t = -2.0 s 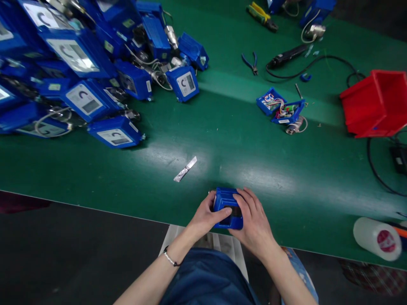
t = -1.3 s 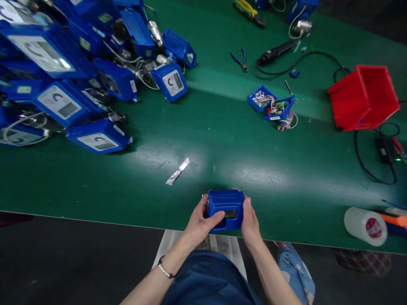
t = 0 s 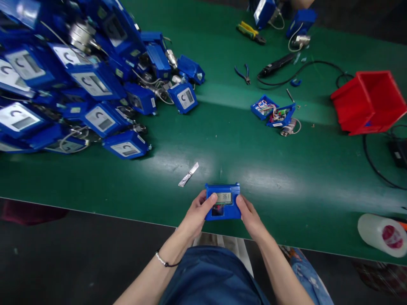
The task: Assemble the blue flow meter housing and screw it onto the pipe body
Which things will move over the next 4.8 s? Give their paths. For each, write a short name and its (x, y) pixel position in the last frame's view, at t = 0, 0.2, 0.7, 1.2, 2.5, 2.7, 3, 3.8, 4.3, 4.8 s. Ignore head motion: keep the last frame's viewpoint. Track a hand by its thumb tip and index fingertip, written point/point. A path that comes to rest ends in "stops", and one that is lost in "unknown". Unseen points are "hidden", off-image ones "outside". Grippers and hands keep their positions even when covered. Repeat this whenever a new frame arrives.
blue flow meter housing with metal pipe body: (223, 202) (225, 204) (233, 215) (243, 245) outside outside outside (174, 303) hidden hidden
left hand: (218, 194)/(220, 194) (219, 194)/(222, 194) (226, 204)/(236, 204) (206, 237)/(232, 218) outside/(254, 295) outside/(256, 295) outside/(260, 300) outside/(192, 260) unknown
right hand: (237, 196)/(228, 193) (242, 198)/(230, 194) (255, 197)/(234, 214) outside outside outside outside unknown

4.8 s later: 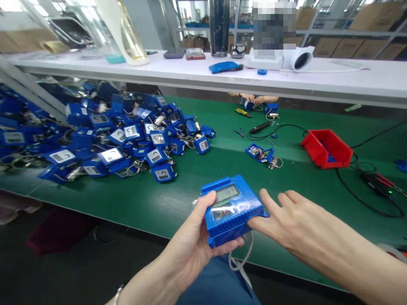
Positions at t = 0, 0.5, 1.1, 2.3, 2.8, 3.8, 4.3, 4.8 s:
blue flow meter housing with metal pipe body: (231, 210) (236, 206) (231, 216) (220, 219) (237, 233) (209, 209) (233, 216) (240, 206)
left hand: (216, 194)/(230, 203) (220, 189)/(237, 196) (217, 202)/(228, 205) (214, 216)/(216, 206) (236, 256)/(231, 214) (194, 198)/(210, 201) (230, 231)/(235, 210) unknown
right hand: (267, 221)/(258, 217) (278, 221)/(269, 215) (270, 232)/(256, 224) (266, 238)/(253, 222) (269, 206)/(243, 210) (263, 202)/(241, 201) (252, 205)/(233, 218) (244, 201)/(240, 206)

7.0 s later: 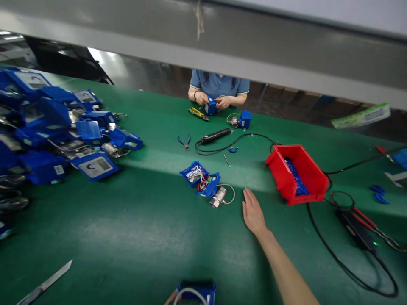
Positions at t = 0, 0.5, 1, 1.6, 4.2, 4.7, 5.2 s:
right hand: (244, 201)/(244, 189) (243, 183)/(241, 175) (231, 242)/(234, 222) (227, 236)/(233, 217) unknown

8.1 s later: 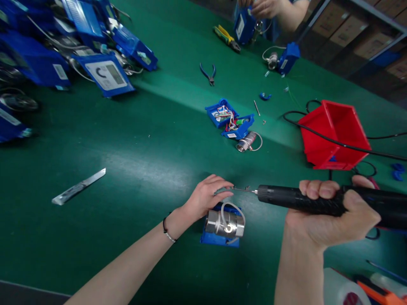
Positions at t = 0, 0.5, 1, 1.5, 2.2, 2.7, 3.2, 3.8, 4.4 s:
black electric screwdriver: (337, 202) (330, 203) (328, 205) (359, 239) (359, 228) (329, 206) (312, 205) (353, 210) (379, 215)
left hand: (232, 195)/(234, 188) (229, 195)/(231, 193) (230, 196)/(233, 192) (211, 247)/(214, 206) (223, 241)/(220, 205) (224, 242)/(219, 205) (224, 243)/(218, 206) (223, 241)/(217, 202) (209, 195)/(213, 186)
right hand: (347, 198)/(358, 181) (335, 195)/(345, 180) (327, 197)/(338, 181) (353, 228)/(375, 212) (310, 208)/(328, 197) (280, 194)/(299, 180) (264, 200)/(281, 184) (320, 191)/(342, 188) (339, 195)/(357, 188)

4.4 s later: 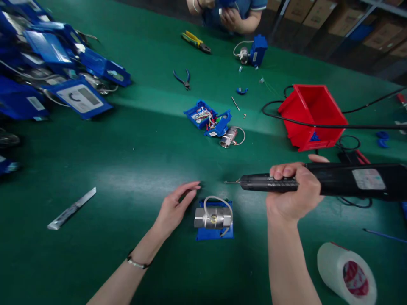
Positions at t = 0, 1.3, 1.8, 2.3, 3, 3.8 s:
black electric screwdriver: (331, 180) (305, 181) (321, 275) (282, 280) (215, 287) (223, 297)
small screw: hidden (213, 189) (236, 241) (220, 247) (192, 259) (197, 260)
left hand: (196, 194)/(200, 185) (202, 193)/(207, 180) (211, 253)/(203, 206) (215, 241)/(209, 208) (192, 242)/(191, 215) (195, 265)/(193, 262)
right hand: (298, 170)/(313, 160) (284, 174)/(297, 158) (353, 281)/(372, 259) unknown

